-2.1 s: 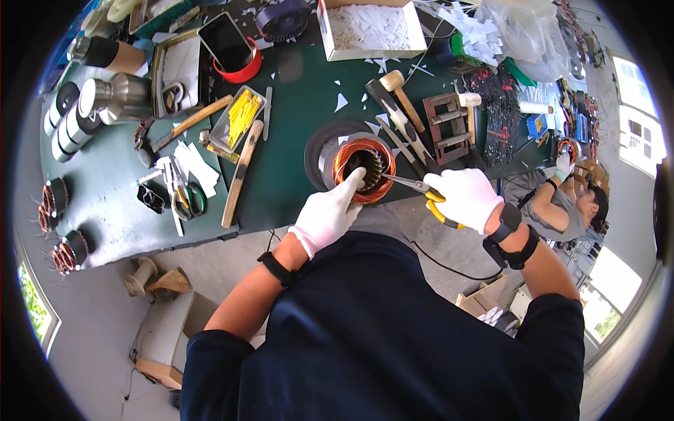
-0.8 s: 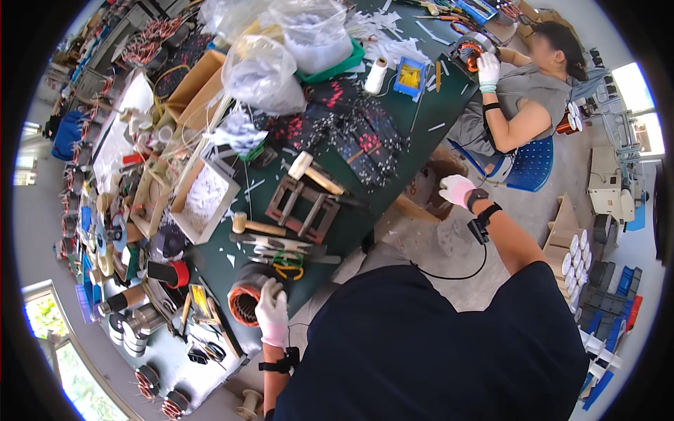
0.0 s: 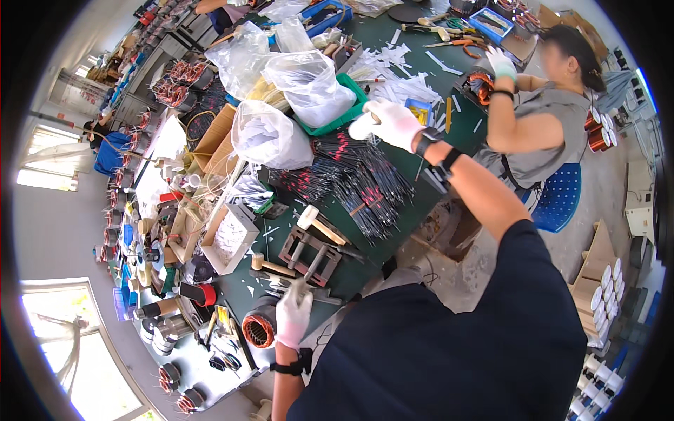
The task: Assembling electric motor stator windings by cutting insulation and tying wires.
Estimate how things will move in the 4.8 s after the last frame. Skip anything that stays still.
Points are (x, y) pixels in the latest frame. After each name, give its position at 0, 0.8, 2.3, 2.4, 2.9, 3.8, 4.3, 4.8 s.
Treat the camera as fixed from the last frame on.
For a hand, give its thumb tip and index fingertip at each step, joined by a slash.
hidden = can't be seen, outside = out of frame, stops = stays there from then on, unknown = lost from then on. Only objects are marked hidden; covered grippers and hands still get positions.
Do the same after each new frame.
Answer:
white thread spool: (365, 125) (289, 211) (398, 119) (408, 128) (395, 148) (391, 142) stops
length of white binding string: hidden hidden (283, 206) (284, 207) (268, 226) (282, 250) (285, 243) (290, 240)
left hand: (308, 295)/(303, 281) (342, 233)/(338, 204) (179, 303)/(183, 295) (181, 290)/(190, 285) (181, 297)/(194, 293) (190, 331)/(199, 322) (187, 321)/(195, 310) (189, 325)/(194, 313)
right hand: (370, 124)/(368, 112) (334, 202)/(318, 164) (414, 116)/(416, 102) (418, 122)/(419, 107) (395, 142)/(392, 129) (343, 246)/(346, 246) (385, 241)/(379, 244) (402, 224)/(402, 226)

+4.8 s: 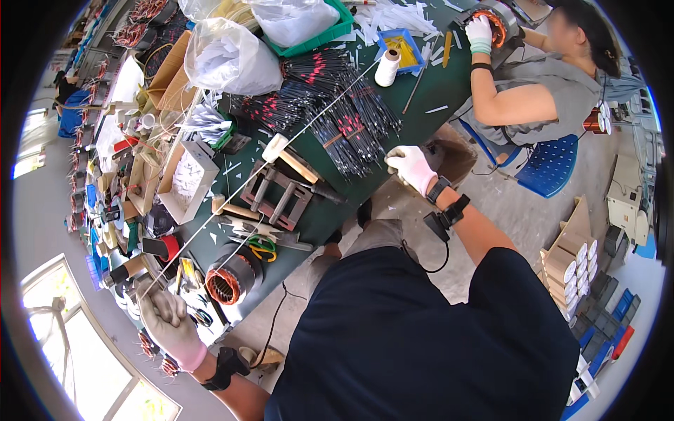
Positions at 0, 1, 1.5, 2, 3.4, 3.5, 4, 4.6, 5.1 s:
yellow and green scissors: (259, 247) (259, 247) (259, 247) (259, 247) (259, 247) (256, 240) (350, 203) (379, 103) (357, 114)
length of white binding string: (253, 177) (263, 112) (375, 60) (261, 389) (134, 292) (119, 271) (230, 212) (254, 207) (243, 313)
left hand: (141, 295)/(145, 280) (74, 182)/(92, 121) unknown
right hand: (387, 161)/(386, 164) (293, 292)/(279, 281) (544, 229)/(535, 225) (543, 278)/(543, 277) (268, 256)/(267, 249) (269, 239)/(264, 229) (352, 215)/(346, 188) (370, 87)/(370, 100) (357, 109)/(359, 90)

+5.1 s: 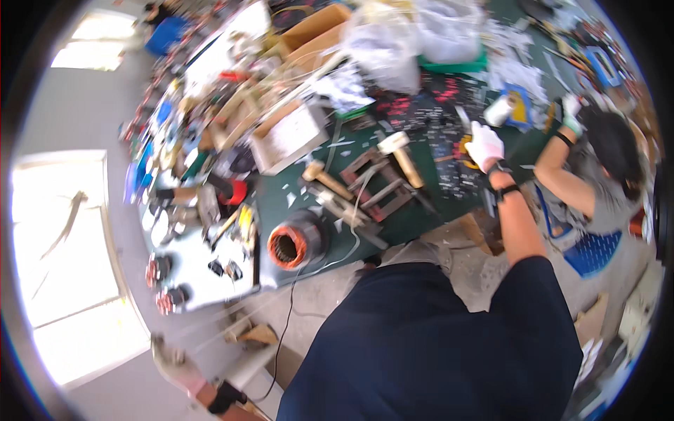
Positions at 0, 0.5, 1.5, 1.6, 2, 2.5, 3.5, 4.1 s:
length of white binding string: (290, 282) (255, 285) (289, 308) (296, 287) (241, 283) (235, 298) (263, 269) (246, 285)
thin metal lacing needle: hidden hidden hidden hidden hidden hidden (268, 269) (269, 292)
left hand: (156, 346)/(152, 333) (177, 293)/(173, 274) (192, 339)/(193, 334) (202, 315)/(202, 308) (204, 272)/(204, 262) (200, 276)/(202, 265) (254, 265)/(256, 265) (210, 257)/(210, 243)
right hand: (469, 141)/(474, 126) (318, 284)/(317, 284) (416, 224)/(419, 220) (401, 212)/(402, 199) (368, 153)/(370, 151) (370, 154)/(371, 152) (272, 273)/(269, 268) (271, 295)/(277, 300)

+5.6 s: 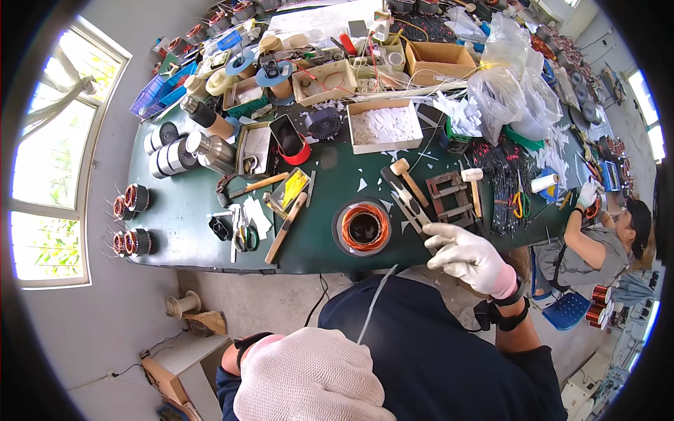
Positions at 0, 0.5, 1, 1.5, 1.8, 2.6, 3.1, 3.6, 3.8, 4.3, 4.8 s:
length of white binding string: (375, 300) (399, 233) (395, 238) (391, 233) (388, 237) (387, 235) (358, 218) (402, 226) (421, 245) (449, 258) (386, 240)
thin metal lacing needle: hidden (409, 228) (400, 236) (396, 231) (393, 235) (392, 236) (417, 212) hidden hidden hidden hidden
left hand: outside (382, 245)/(387, 234) (386, 245)/(390, 235) (376, 240)/(380, 231) (376, 242)/(380, 231) (378, 241)/(382, 229) (292, 227)/(294, 218) (318, 218)/(319, 203) (356, 214)/(359, 203) (304, 236)/(305, 235) (271, 199)/(266, 199)
right hand: (444, 265)/(433, 263) (414, 242)/(409, 219) (408, 235)/(403, 225) (406, 239)/(402, 222) (407, 238)/(402, 230) (399, 240)/(396, 230) (433, 226)/(427, 215) (477, 247)/(471, 236) (508, 267)/(496, 260) (473, 230)/(466, 228) (421, 250)/(415, 246)

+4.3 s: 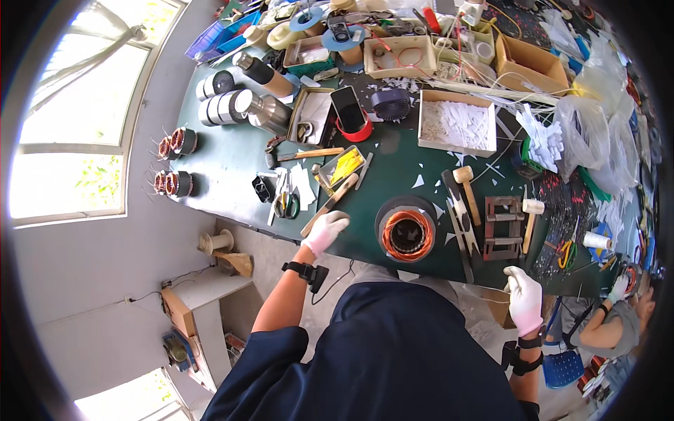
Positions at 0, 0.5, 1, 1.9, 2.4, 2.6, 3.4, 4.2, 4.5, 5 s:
length of white binding string: (479, 295) (424, 267) (335, 219) (353, 257) (346, 233) (326, 285) (316, 322) (458, 247) (456, 253) (427, 300)
small yellowish lighter: (322, 182) (318, 170) (309, 212) (299, 236) (331, 226) (337, 232) hidden hidden hidden hidden
left hand: (346, 220)/(348, 217) (322, 169)/(317, 166) (340, 219)/(326, 204) (340, 248)/(341, 226) (354, 234)/(359, 221) (357, 241)/(361, 227) (367, 288)/(373, 276) (361, 233)/(365, 225) (357, 217)/(361, 210) (356, 240)/(359, 230)
right hand: (512, 277)/(508, 272) (455, 282)/(451, 275) (338, 235)/(343, 220) (368, 236)/(358, 233) (355, 245)/(353, 236) (332, 278)/(316, 260) (320, 320)/(307, 313) (508, 248)/(492, 232) (513, 249)/(503, 234) (480, 311)/(471, 292)

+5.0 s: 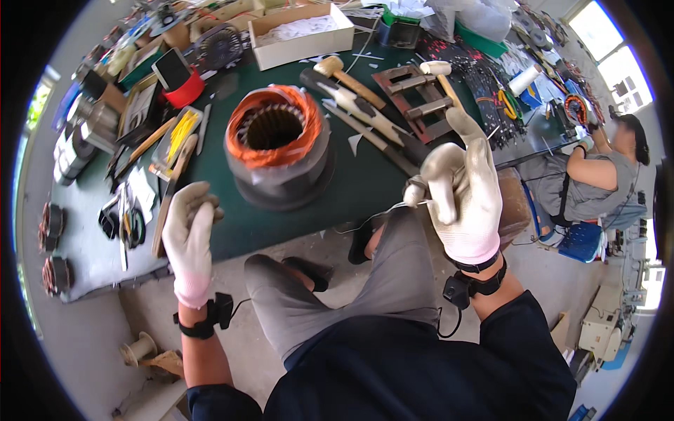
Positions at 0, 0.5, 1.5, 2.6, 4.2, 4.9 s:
length of white binding string: (379, 215) (399, 283) (364, 250) (342, 247) (321, 279) (381, 331)
thin metal lacing needle: (409, 204) (380, 205) (324, 157) (290, 153) (500, 214) hidden
left hand: (204, 207)/(204, 187) (213, 151)/(198, 133) (232, 120)/(219, 105) (238, 115)/(232, 95) (210, 274)/(215, 270) (288, 189)/(282, 189)
right hand: (492, 143)/(446, 116) (397, 223)/(380, 212) (345, 168)/(337, 159) (312, 172)/(310, 166) (498, 217)/(497, 214) outside

